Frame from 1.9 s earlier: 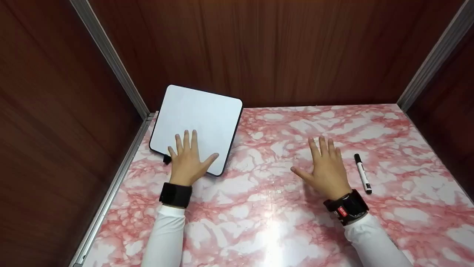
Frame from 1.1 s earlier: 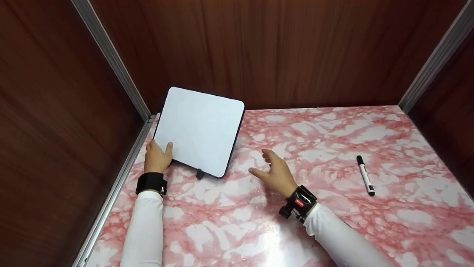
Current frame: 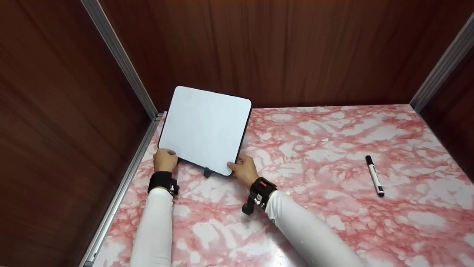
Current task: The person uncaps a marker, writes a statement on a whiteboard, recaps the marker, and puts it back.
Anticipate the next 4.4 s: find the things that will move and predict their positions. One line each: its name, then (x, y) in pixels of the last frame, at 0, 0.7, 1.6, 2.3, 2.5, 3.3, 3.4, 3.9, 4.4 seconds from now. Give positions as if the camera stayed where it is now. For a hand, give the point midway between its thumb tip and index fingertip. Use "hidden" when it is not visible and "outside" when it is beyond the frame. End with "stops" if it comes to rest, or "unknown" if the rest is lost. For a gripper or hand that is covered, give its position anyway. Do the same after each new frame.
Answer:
small whiteboard with stand: (205, 131) (211, 136) (232, 142) (264, 143) (272, 145) (295, 156) (297, 158) (299, 162) (299, 163)
left hand: (179, 153) (176, 146) (195, 150) (225, 152) (232, 153) (249, 163) (250, 164) (252, 169) (252, 170)
right hand: (231, 160) (251, 162) (280, 163) (314, 167) (323, 168) (349, 185) (351, 187) (355, 194) (356, 195)

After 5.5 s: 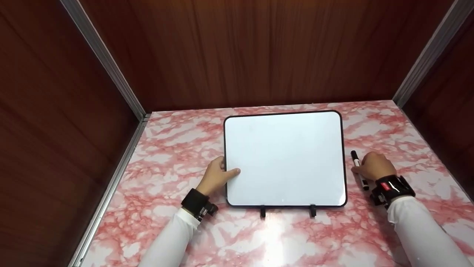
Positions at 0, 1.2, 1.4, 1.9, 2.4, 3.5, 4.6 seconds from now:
white marker pen: (360, 171) (352, 139) (334, 147) (301, 177) (291, 190) (287, 200) (312, 188)
black marker cap: (354, 155) (345, 123) (321, 135) (284, 174) (278, 188) (274, 197) (209, 159)
left hand: (240, 164) (244, 148) (260, 154) (280, 171) (280, 188) (275, 197) (216, 158)
right hand: (360, 168) (352, 136) (336, 145) (303, 176) (293, 189) (289, 198) (310, 186)

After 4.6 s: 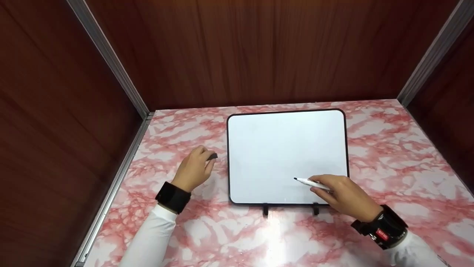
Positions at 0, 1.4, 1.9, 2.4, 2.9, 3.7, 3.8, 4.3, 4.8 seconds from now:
white marker pen: (315, 185) (311, 188) (312, 180) (318, 183) (318, 182) (322, 177) (320, 175) (289, 174) (269, 164)
black marker cap: (213, 156) (203, 170) stops
left hand: (219, 156) (206, 172) (211, 165) (237, 164) (246, 173) stops
right hand: (313, 184) (310, 186) (313, 186) (314, 183) (319, 179) (311, 169) (308, 166) (283, 170) (261, 159)

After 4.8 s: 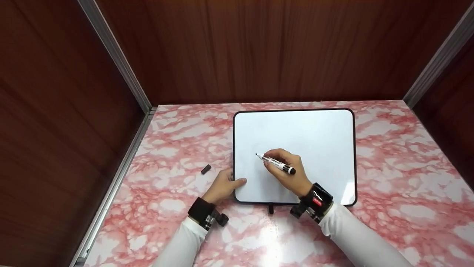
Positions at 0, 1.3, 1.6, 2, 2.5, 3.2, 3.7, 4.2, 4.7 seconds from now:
white marker pen: (276, 163) (257, 152) (256, 150) (256, 151) (257, 157) (258, 162) (257, 156) (264, 156) (266, 156)
right hand: (268, 158) (252, 148) (252, 146) (252, 147) (252, 156) (253, 159) (253, 154) (259, 153) (261, 152)

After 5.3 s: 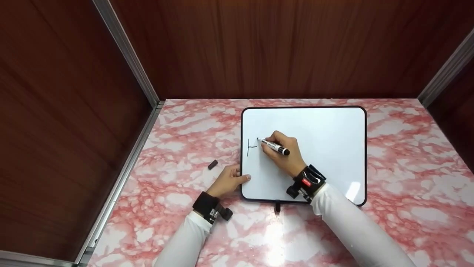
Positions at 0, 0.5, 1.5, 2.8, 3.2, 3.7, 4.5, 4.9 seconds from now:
white marker pen: (274, 145) (273, 151) (274, 162) (283, 157) (281, 154) (275, 157) (284, 160) (285, 159)
right hand: (269, 142) (269, 149) (268, 159) (277, 153) (274, 150) (271, 154) (278, 158) (279, 155)

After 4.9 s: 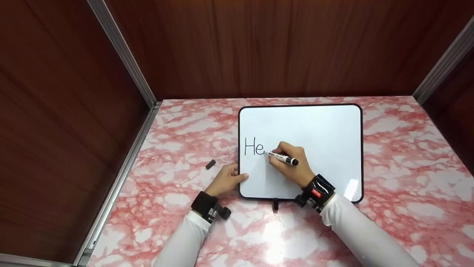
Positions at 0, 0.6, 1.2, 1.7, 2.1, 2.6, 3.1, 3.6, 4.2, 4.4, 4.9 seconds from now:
white marker pen: (282, 157) (283, 144) (283, 149) (282, 155) (283, 158) (285, 158) (290, 153) (291, 143) (290, 146) (290, 148) (290, 154)
right hand: (277, 154) (278, 141) (278, 146) (278, 152) (278, 156) (281, 156) (285, 150) (285, 140) (285, 142) (285, 145) (285, 151)

